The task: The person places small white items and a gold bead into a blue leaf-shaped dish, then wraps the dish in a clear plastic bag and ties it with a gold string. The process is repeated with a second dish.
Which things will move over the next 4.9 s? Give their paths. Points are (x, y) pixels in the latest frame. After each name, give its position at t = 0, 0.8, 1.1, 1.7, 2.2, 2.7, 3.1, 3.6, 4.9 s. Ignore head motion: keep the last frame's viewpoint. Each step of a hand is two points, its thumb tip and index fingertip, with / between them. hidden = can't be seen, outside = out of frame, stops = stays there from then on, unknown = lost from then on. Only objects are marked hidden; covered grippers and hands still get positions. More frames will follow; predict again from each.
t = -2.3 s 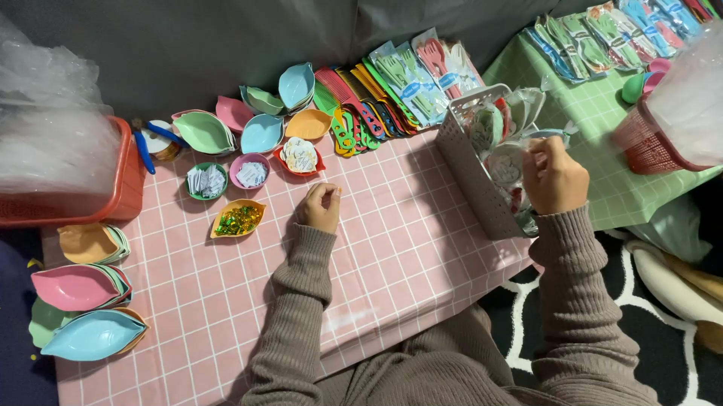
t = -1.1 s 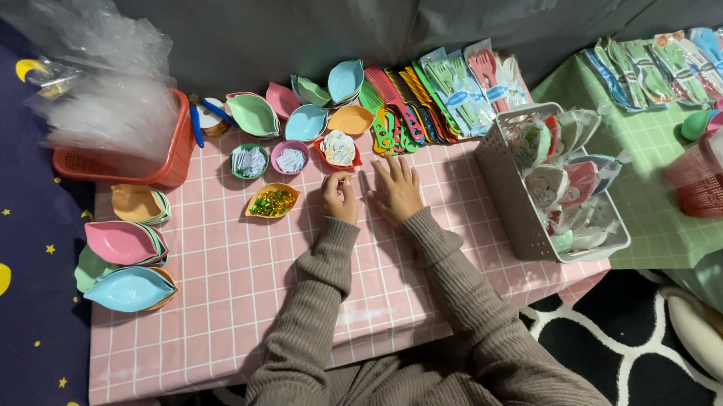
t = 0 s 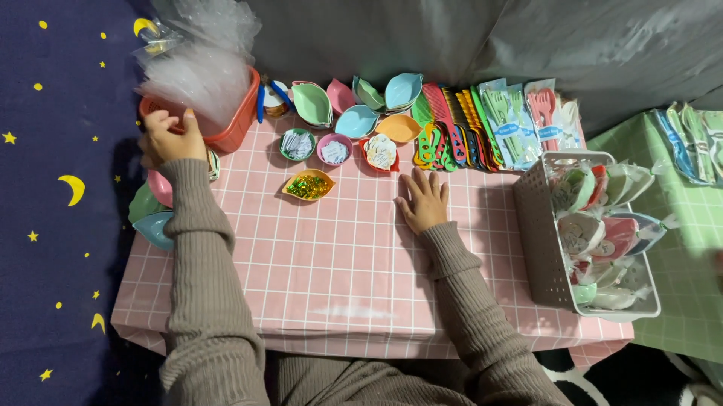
clear plastic bag: hidden (177, 105) (131, 88) (382, 210) (384, 210) (392, 227) (395, 230) (409, 240) (398, 244)
blue leaf-shaped dish: (154, 229) (154, 229) (154, 229) (154, 229) (154, 229) (154, 229) (154, 229) (154, 229) (178, 234)
left hand: (189, 112)/(165, 111) (166, 90)/(169, 103) (110, 91)/(109, 85) (353, 179)/(359, 174) (366, 189)/(362, 178) (382, 203)/(381, 201) (387, 206)/(376, 209) (393, 212)/(386, 218) (161, 220)/(134, 211)
right hand: (396, 199)/(402, 175) (398, 198)/(405, 175) (399, 197)/(404, 174) (417, 183)/(410, 178) (393, 221)/(396, 180) (394, 205)/(397, 196) (399, 203)/(403, 211) (408, 202)/(409, 210) (402, 203)/(403, 204)

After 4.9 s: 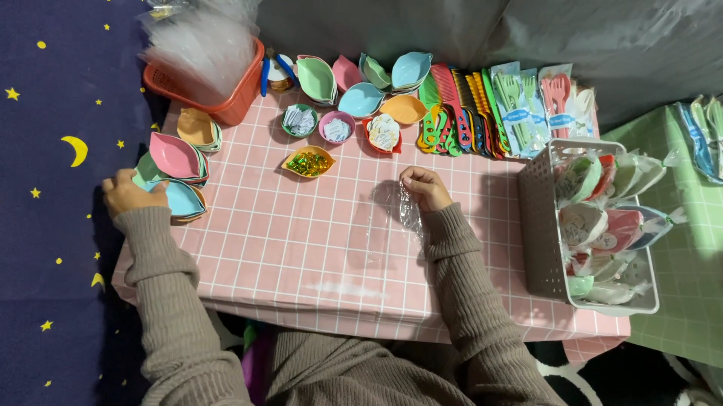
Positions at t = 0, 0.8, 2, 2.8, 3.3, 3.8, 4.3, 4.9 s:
clear plastic bag: (395, 223) (396, 220) (405, 212) (397, 210) (403, 213) (410, 215) (404, 213) (402, 214)
blue leaf-shaped dish: (177, 200) (224, 171) (393, 149) (382, 134) (393, 147) (399, 155) (397, 158) (395, 165)
left hand: (163, 186)/(136, 175) (203, 155)/(198, 150) (362, 152)/(369, 143) (371, 153)/(358, 117) (383, 158)/(378, 126) (391, 163)/(388, 141) (389, 163)/(390, 148) (392, 169)/(390, 151)
right hand: (402, 182)/(403, 183) (402, 178)/(399, 179) (409, 178)/(408, 183) (405, 184)/(405, 190) (409, 188)/(408, 186) (416, 173)/(419, 169) (413, 174)/(416, 150) (413, 179)/(410, 152)

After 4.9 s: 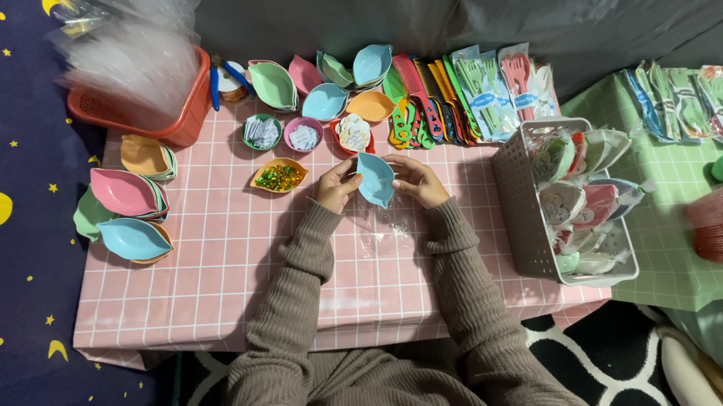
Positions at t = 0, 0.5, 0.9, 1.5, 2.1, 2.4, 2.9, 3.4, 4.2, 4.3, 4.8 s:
clear plastic bag: (383, 219) (382, 222) (379, 221) (363, 222) (354, 227) (355, 228) (354, 226) (355, 226) (353, 222) (356, 224) (362, 214)
blue leaf-shaped dish: (375, 179) (376, 180) (377, 177) (365, 181) (356, 186) (358, 185) (355, 185) (356, 188) (357, 188) (361, 192) (370, 185)
white heart-shaped paper tag: hidden hidden hidden hidden hidden hidden (369, 117) (351, 172) (357, 191) (361, 195) (372, 188)
left hand: (366, 173)/(361, 154) (368, 178)/(361, 158) (337, 165)/(333, 148) (352, 183)/(353, 170) (343, 187)/(341, 170) (342, 188)/(339, 170) (342, 185)/(339, 167) (345, 188)/(344, 169) (346, 182)/(346, 168) (343, 186)/(346, 172) (352, 166)/(358, 164)
right hand: (390, 182)/(382, 154) (391, 180)/(385, 152) (390, 180)/(386, 152) (376, 185)/(375, 163) (350, 136)/(347, 121) (356, 129)/(354, 121) (359, 120)/(363, 111) (357, 165)/(356, 160) (370, 183)/(365, 162) (372, 181)/(366, 159) (385, 183)/(381, 158)

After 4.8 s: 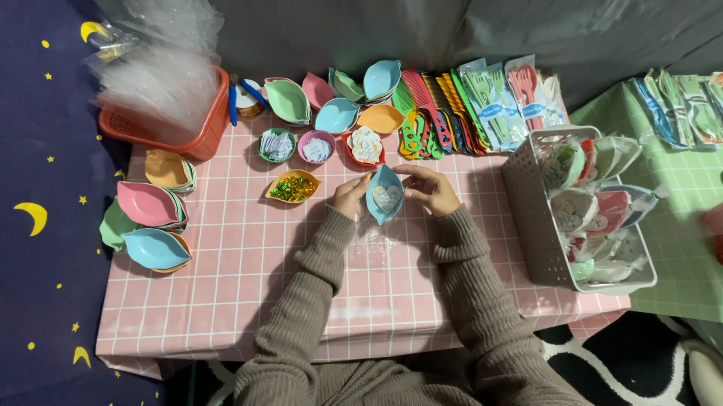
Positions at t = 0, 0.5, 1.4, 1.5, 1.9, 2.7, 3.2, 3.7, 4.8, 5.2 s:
clear plastic bag: (376, 223) (383, 216) (389, 224) (388, 225) (384, 226) (383, 224) (382, 218) (389, 206) (387, 220) (379, 220)
blue leaf-shaped dish: (384, 195) (387, 197) (389, 217) (388, 220) (385, 223) (385, 224) (383, 221) (389, 207) (387, 222) (379, 222)
white heart-shaped paper tag: (385, 197) (387, 203) (387, 221) (386, 223) (383, 227) (381, 229) (380, 224) (388, 208) (387, 225) (378, 224)
left hand: (366, 177)/(371, 175) (374, 180)/(377, 162) (385, 191)/(379, 178) (385, 189)/(379, 178) (367, 177)/(372, 173) (376, 192)/(371, 173) (367, 183)/(361, 170) (365, 177)/(348, 161) (386, 187)/(383, 186) (382, 184)/(383, 184)
right hand: (398, 192)/(394, 168) (401, 188)/(397, 170) (388, 191)/(383, 183) (389, 190)/(383, 184) (389, 186)/(385, 186) (391, 187)/(390, 181) (402, 173)/(406, 160) (391, 178)/(387, 170) (391, 182)/(384, 189) (380, 191)/(375, 186)

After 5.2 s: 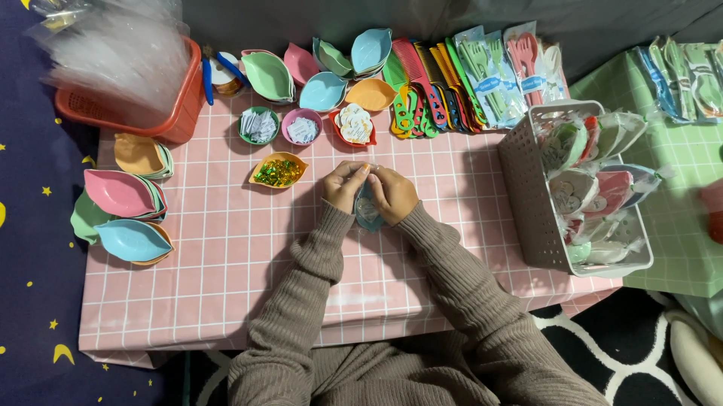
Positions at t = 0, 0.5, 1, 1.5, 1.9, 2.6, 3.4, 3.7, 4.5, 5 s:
clear plastic bag: (368, 205) (377, 209) (379, 209) (380, 209) (378, 211) (374, 217) (379, 210) (377, 211) (383, 199) (383, 199)
blue leaf-shaped dish: (368, 208) (378, 211) (382, 211) (381, 211) (379, 213) (374, 219) (379, 213) (378, 214) (383, 201) (383, 202)
white heart-shaped paper tag: (367, 209) (378, 213) (382, 215) (381, 215) (379, 216) (373, 222) (378, 216) (378, 217) (384, 204) (383, 204)
left hand: (370, 167)/(371, 167) (375, 171)/(372, 169) (373, 168)/(373, 172) (372, 171)/(371, 167) (373, 173)/(372, 163) (367, 178)/(369, 166) (368, 176)/(368, 161) (365, 172)/(365, 166) (275, 178)/(274, 176) (271, 170)/(273, 165)
right hand: (369, 174)/(363, 168) (379, 171)/(377, 179) (375, 177)/(370, 176) (375, 173)/(380, 183) (373, 177)/(373, 181) (364, 185)/(360, 187) (367, 176)/(368, 187) (362, 183)/(366, 190) (381, 164)/(383, 172) (378, 165)/(382, 174)

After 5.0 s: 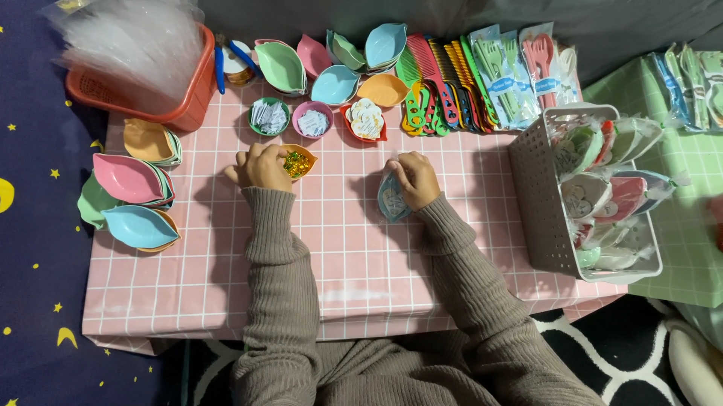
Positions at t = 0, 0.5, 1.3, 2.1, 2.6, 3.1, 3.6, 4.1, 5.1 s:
clear plastic bag: (392, 196) (392, 197) (392, 197) (392, 199) (392, 199) (391, 200) (386, 211) (393, 204) (391, 197)
blue leaf-shaped dish: (392, 198) (392, 199) (392, 199) (392, 201) (392, 201) (390, 202) (385, 214) (393, 206) (391, 199)
white heart-shaped paper tag: (392, 201) (392, 201) (392, 202) (392, 203) (392, 203) (390, 205) (385, 219) (394, 210) (391, 203)
gold twist tie: hidden hidden hidden hidden (293, 158) (303, 151) (371, 173) (377, 169) (378, 169)
left hand: (281, 162)/(283, 157) (286, 165)/(288, 159) (287, 163)/(288, 157) (296, 165)/(294, 160) (290, 162)/(289, 159) (303, 150)/(302, 150) (369, 177)/(366, 179) (370, 168)/(375, 164) (375, 177)/(373, 156)
right hand: (389, 162)/(392, 170) (390, 161)/(395, 173) (391, 163)/(397, 174) (391, 164)/(395, 175) (390, 163)/(395, 174) (389, 165)/(388, 174) (376, 176)/(377, 188) (379, 173)/(380, 170) (380, 169)/(381, 166)

